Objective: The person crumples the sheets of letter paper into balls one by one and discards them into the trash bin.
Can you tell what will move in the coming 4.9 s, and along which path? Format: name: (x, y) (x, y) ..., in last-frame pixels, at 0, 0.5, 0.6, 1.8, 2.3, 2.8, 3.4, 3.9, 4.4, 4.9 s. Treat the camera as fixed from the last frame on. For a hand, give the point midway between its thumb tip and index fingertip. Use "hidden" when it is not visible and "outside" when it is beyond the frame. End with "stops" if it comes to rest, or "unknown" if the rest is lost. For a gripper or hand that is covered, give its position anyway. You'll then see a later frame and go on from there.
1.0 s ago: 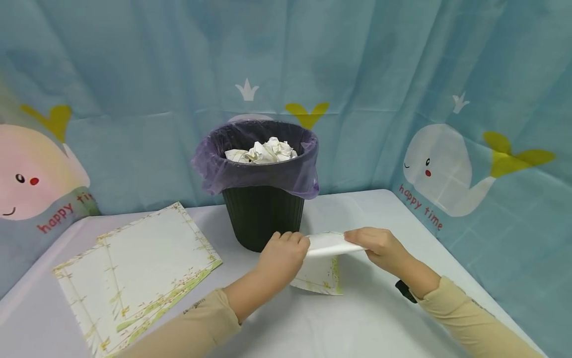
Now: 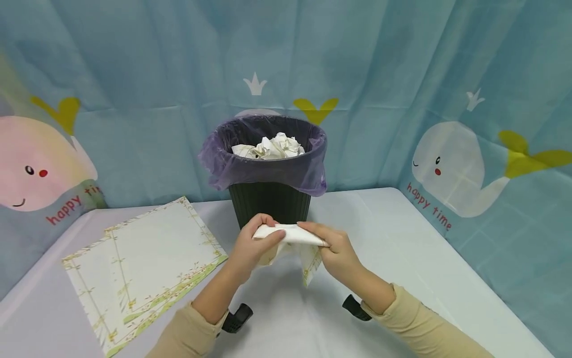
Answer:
floral-bordered letter paper: (291, 242) (281, 246) (280, 246) (298, 233) (291, 243) (287, 240) (282, 253) (286, 258) (287, 252) (290, 250)
left hand: (271, 233) (249, 218) (248, 217) (285, 230) (276, 234) (281, 241) (271, 251) (274, 252) (281, 244) (284, 249)
right hand: (304, 236) (292, 246) (293, 250) (310, 233) (298, 251) (295, 244) (291, 252) (286, 261) (283, 253) (288, 246)

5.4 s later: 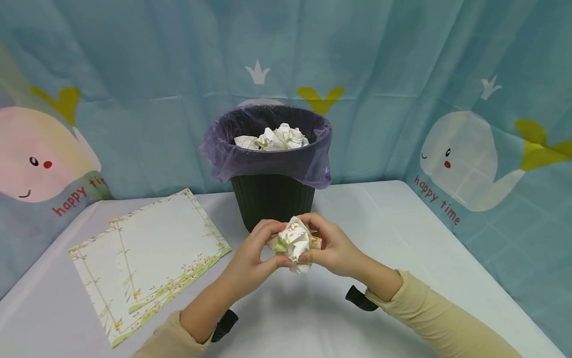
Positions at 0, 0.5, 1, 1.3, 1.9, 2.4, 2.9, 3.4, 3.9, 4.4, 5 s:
floral-bordered letter paper: (294, 243) (289, 240) (286, 234) (288, 234) (290, 240) (289, 236) (289, 236) (285, 229) (283, 217) (283, 228) (289, 231)
left hand: (285, 248) (278, 241) (271, 231) (274, 232) (281, 249) (279, 240) (278, 234) (274, 223) (268, 218) (274, 224) (276, 237)
right hand: (289, 242) (280, 236) (281, 234) (283, 232) (284, 240) (281, 232) (281, 236) (277, 234) (286, 222) (277, 231) (285, 233)

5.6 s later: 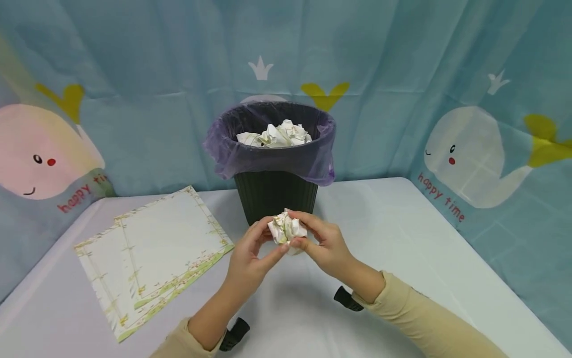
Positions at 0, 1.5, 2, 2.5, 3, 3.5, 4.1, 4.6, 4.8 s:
floral-bordered letter paper: (287, 230) (290, 237) (284, 226) (286, 229) (292, 234) (290, 242) (283, 235) (293, 245) (294, 233)
left hand: (278, 236) (277, 240) (272, 225) (277, 231) (284, 242) (282, 253) (277, 233) (281, 236) (283, 236)
right hand: (286, 230) (284, 234) (284, 226) (286, 231) (291, 236) (290, 250) (285, 234) (284, 248) (287, 240)

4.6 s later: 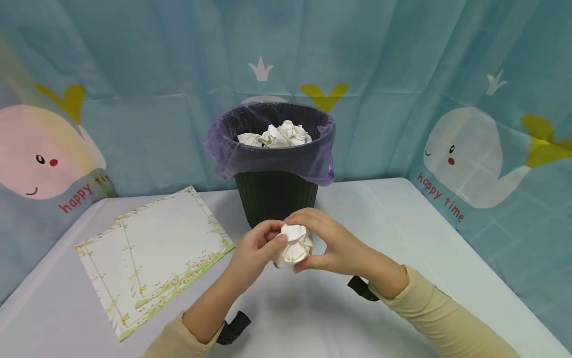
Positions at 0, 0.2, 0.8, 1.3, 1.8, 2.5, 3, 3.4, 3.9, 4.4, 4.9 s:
floral-bordered letter paper: (294, 245) (294, 233) (287, 233) (286, 246) (285, 245) (288, 229) (291, 225) (287, 224) (287, 225) (292, 215) (310, 138)
left hand: (282, 235) (284, 235) (281, 236) (280, 248) (277, 244) (281, 233) (275, 225) (274, 225) (271, 220) (254, 187) (213, 120)
right hand: (285, 247) (288, 239) (283, 240) (282, 253) (280, 251) (284, 232) (290, 228) (288, 228) (281, 230) (290, 219) (306, 133)

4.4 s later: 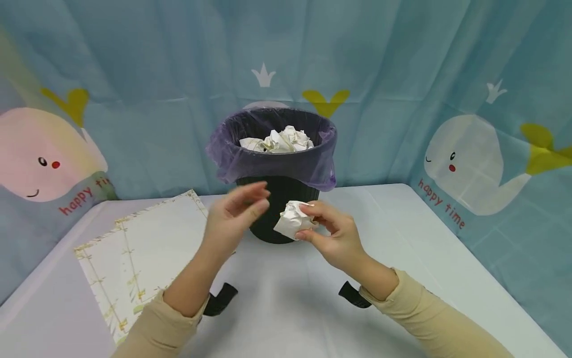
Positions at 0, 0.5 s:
floral-bordered letter paper: (295, 220) (313, 143)
left hand: (257, 192) (216, 124)
right hand: (292, 224) (310, 139)

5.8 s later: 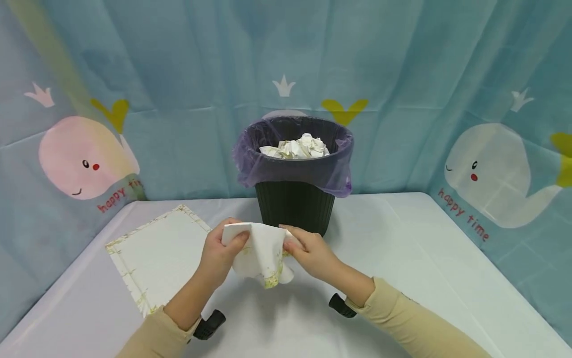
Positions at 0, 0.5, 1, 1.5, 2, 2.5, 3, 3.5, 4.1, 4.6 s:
floral-bordered letter paper: (261, 252) (267, 230) (278, 234) (276, 242) (294, 252) (295, 242) (292, 243) (295, 247) (293, 245) (289, 233)
left hand: (242, 235) (247, 207) (267, 217) (258, 215) (285, 217) (289, 234) (294, 238) (296, 241) (283, 245) (279, 233)
right hand: (275, 236) (269, 255) (287, 241) (300, 252) (289, 248) (289, 244) (299, 236) (290, 231) (293, 234) (284, 229)

